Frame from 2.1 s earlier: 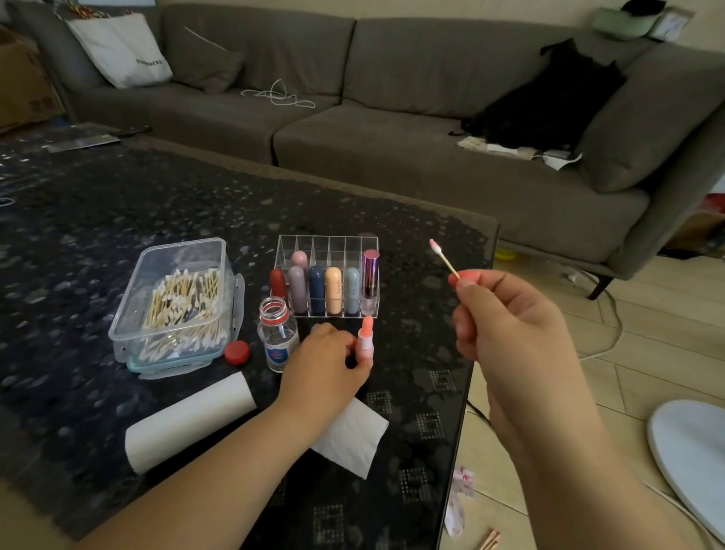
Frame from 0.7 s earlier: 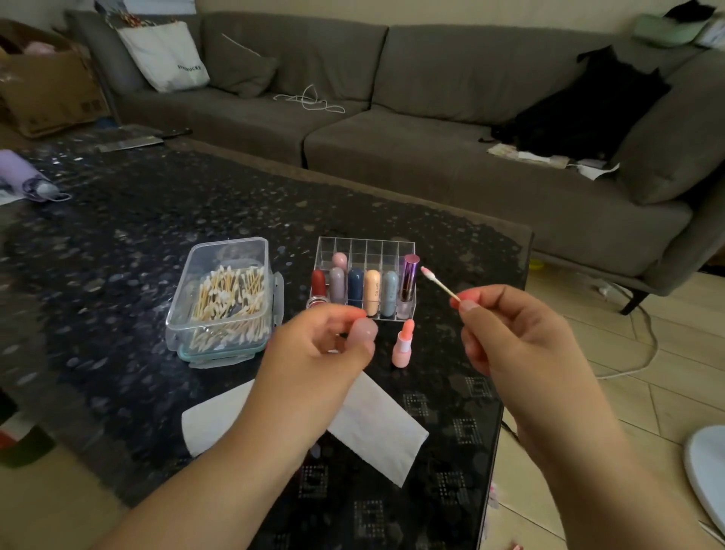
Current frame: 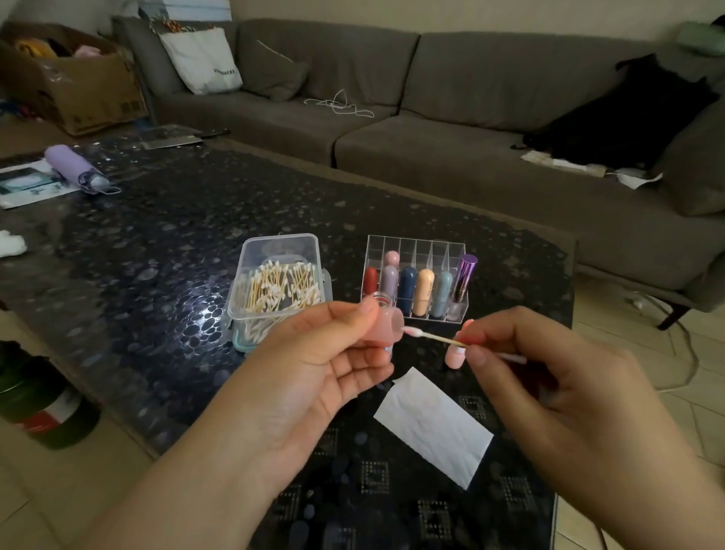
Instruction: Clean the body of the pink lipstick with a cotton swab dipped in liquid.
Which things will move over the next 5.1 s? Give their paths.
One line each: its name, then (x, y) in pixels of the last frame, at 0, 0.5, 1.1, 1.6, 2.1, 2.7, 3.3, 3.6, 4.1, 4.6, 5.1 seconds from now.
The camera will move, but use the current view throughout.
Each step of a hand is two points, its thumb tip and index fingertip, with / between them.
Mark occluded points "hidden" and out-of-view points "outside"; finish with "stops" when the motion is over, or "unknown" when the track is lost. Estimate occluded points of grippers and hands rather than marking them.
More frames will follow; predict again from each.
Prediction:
cotton swab with pink-stained tip: (460, 344) (478, 352) (504, 362) (488, 378) (471, 384) (465, 394) (487, 395) stops
pink lipstick in light pink tube: (457, 352) (457, 352) (457, 352) (457, 352) (457, 352) (457, 352) (465, 333) (466, 321) (471, 325) (475, 321) (480, 327)
light pink lipstick cap: (385, 324) (401, 340) (409, 348) (403, 353) (376, 361) (389, 366) (396, 348) (401, 356) (423, 374) (422, 369) (425, 374)
left hand: (383, 312)/(405, 323) (400, 326)/(422, 337) (408, 328)/(434, 345) (404, 335)/(426, 356) (391, 366)/(383, 352) (400, 372)/(410, 361) (407, 352)/(414, 337) (459, 362)/(442, 352) (496, 381)/(477, 384) (490, 371)/(482, 376) (494, 370)/(501, 394)
right hand: (456, 360)/(450, 363) (458, 356)/(446, 363) (463, 356)/(459, 371) (453, 367)/(446, 379) (463, 369)/(464, 377) (461, 370)/(472, 358) (457, 330)/(460, 328) (457, 321)/(454, 332) (472, 334)/(451, 336) (474, 321)/(451, 324) (482, 330)/(461, 338)

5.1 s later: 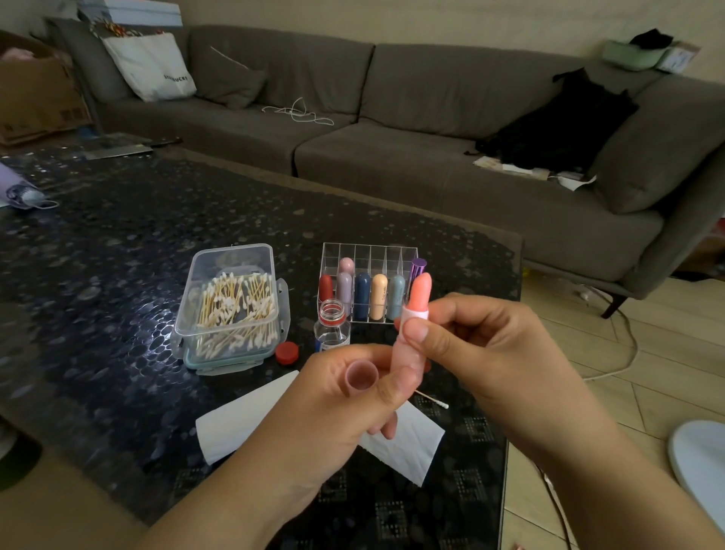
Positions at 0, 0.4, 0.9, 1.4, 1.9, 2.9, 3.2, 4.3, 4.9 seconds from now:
pink lipstick in light pink tube: (412, 329) (416, 332) (409, 340) (411, 345) (409, 351) (409, 318) (381, 337) (379, 371) (349, 365)
light pink lipstick cap: (361, 378) (361, 374) (357, 373) (354, 373) (347, 374) (337, 344) (340, 331) (358, 358) (352, 343)
left hand: (423, 369)/(432, 391) (443, 409)/(426, 372) (439, 412)/(429, 363) (427, 401)/(430, 364) (422, 383)/(431, 377) (341, 323)/(368, 330) (340, 325)/(358, 328) (354, 347)/(359, 323) (353, 334)/(351, 320)
right hand: (411, 331)/(397, 340) (405, 324)/(399, 338) (416, 330)/(396, 337) (424, 329)/(399, 332) (428, 340)/(394, 325) (410, 351)/(391, 331) (397, 364)/(377, 334) (362, 388)/(356, 352) (335, 373)/(337, 357)

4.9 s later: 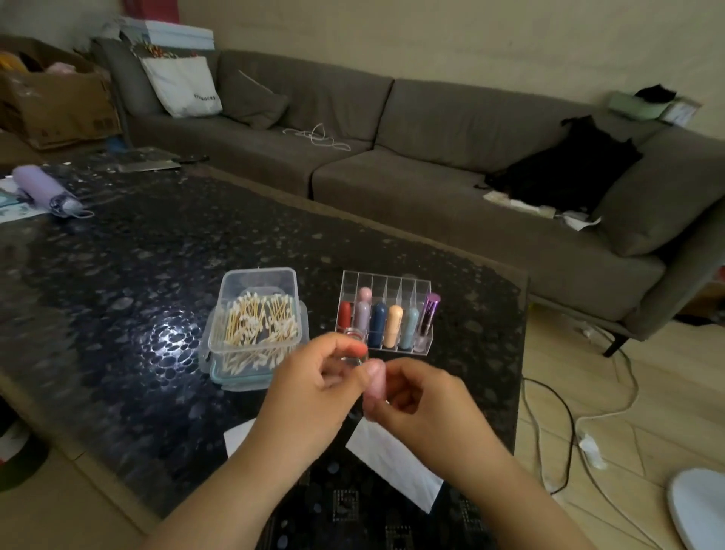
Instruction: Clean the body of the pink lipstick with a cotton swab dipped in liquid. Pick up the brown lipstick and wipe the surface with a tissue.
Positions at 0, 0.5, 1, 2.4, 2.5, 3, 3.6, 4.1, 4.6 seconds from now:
pink lipstick in light pink tube: (375, 395) (365, 258) (347, 283) (349, 294) stops
light pink lipstick cap: (375, 373) (374, 246) (352, 272) (350, 279) stops
brown lipstick in mauve tube: (365, 301) (365, 301) (365, 301) (377, 407) (376, 409) (361, 370) (365, 364) (388, 391) (389, 386)
mauve lipstick cap: (365, 294) (365, 294) (365, 294) (407, 387) (403, 388) (414, 356) (409, 403) stops
left hand: (378, 366)/(376, 353) (334, 277)/(334, 260) (327, 287)/(327, 278) (405, 407)/(406, 403) (395, 409)/(397, 407) (364, 368)/(368, 374) (361, 368)/(391, 383) (385, 398)/(416, 402) (399, 400)/(414, 404)
right hand: (358, 400)/(362, 386) (364, 257)/(366, 244) (352, 272)/(344, 266) (407, 359)/(403, 386) (402, 357)/(401, 393) (408, 356)/(411, 360) (402, 344)/(391, 328) (410, 375)/(388, 356) (403, 372)/(387, 357)

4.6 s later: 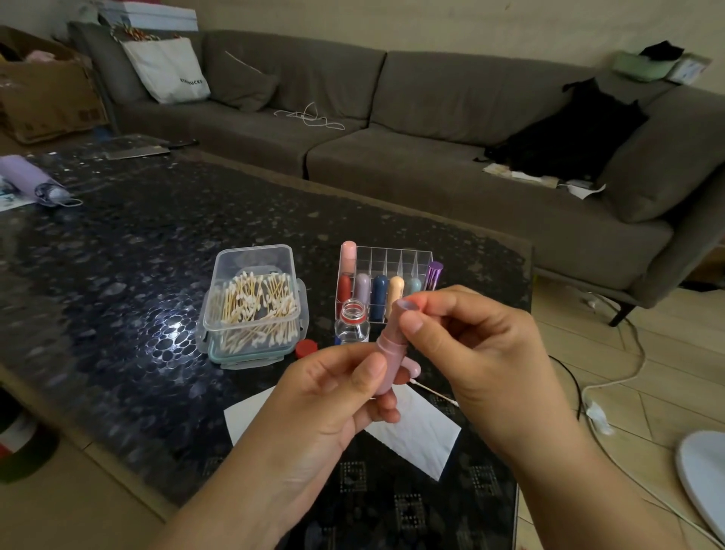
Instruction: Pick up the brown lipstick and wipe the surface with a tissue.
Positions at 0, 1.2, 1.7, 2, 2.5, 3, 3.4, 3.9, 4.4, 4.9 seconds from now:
brown lipstick in mauve tube: (391, 347) (398, 349) (392, 340) (400, 347) (401, 358) (402, 356) (405, 352) (409, 349) (381, 332) (335, 328)
white tissue sheet: (417, 432) (417, 432) (417, 432) (417, 432) (417, 432) (417, 432) (417, 432) (417, 432) (417, 432) (391, 401)
left hand: (403, 358)/(419, 364) (418, 393)/(417, 376) (412, 383)/(402, 360) (418, 379)/(412, 374) (411, 388)/(412, 392) (405, 368)/(423, 377) (377, 337)/(427, 370) (399, 341)/(425, 378) (384, 345)/(412, 362) (336, 346)/(350, 350)
right hand: (405, 328)/(387, 314) (413, 327)/(407, 311) (425, 325)/(396, 293) (412, 326)/(397, 312) (409, 319)/(397, 318) (410, 321)/(400, 318) (422, 327)/(404, 325) (420, 315)/(406, 331) (428, 314)/(391, 340) (400, 413)/(401, 403)

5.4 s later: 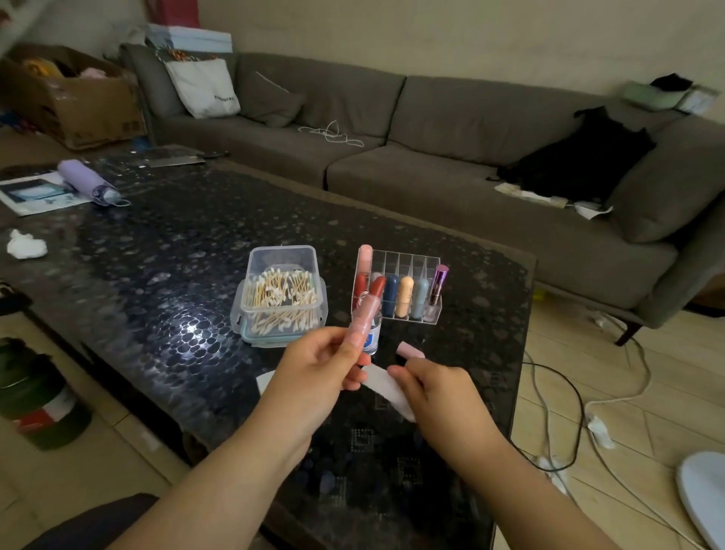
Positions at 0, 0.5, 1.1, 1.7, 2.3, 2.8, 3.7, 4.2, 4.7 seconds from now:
brown lipstick in mauve tube: (362, 320) (374, 295) (397, 272) (408, 279) (421, 284) stops
white tissue sheet: (390, 388) (400, 354) (414, 326) (441, 299) (445, 307) (443, 306) (438, 292) stops
left hand: (360, 333)/(369, 336) (381, 307)/(390, 316) (396, 285)/(415, 291) (412, 292)/(422, 295) (428, 300)/(437, 305) (440, 305)/(435, 303) (421, 298)/(442, 318) (428, 308)/(429, 302) (432, 315)/(428, 307)
right hand: (390, 365)/(396, 384) (402, 327)/(401, 351) (406, 302)/(399, 306) (443, 286)/(437, 292) (438, 292)/(410, 280) (442, 294)/(411, 279) (439, 281)/(408, 286) stops

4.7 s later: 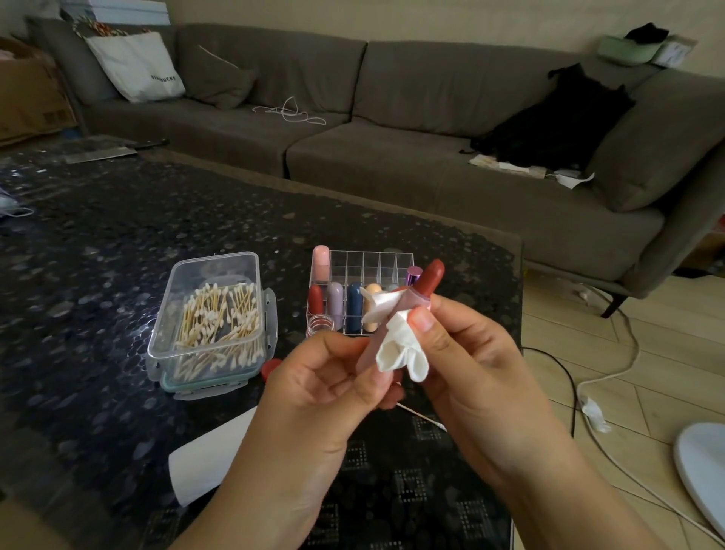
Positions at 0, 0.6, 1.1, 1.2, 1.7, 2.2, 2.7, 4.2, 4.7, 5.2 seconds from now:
brown lipstick in mauve tube: (387, 324) (390, 324) (390, 324) (392, 323) (387, 320) (388, 322) (384, 328) (379, 341) (354, 372) (349, 389)
white tissue sheet: (401, 342) (403, 344) (402, 348) (406, 346) (387, 359) (391, 359) (385, 372) (400, 362) (429, 391) (385, 414)
left hand: (398, 378)/(393, 357) (411, 382)/(396, 356) (403, 363)/(393, 349) (397, 348)/(408, 349) (375, 363)/(384, 349) (392, 367)/(386, 354) (388, 372)/(382, 357) (394, 390)/(393, 358) (373, 402)/(382, 403) (363, 399)/(356, 389)
right hand: (413, 316)/(367, 318) (414, 319)/(369, 319) (414, 323)/(368, 325) (416, 319)/(375, 324) (396, 325)/(363, 327) (396, 326)/(361, 334) (391, 332)/(358, 330) (411, 339)/(394, 347) (437, 358)/(417, 356) (370, 363)/(383, 372)

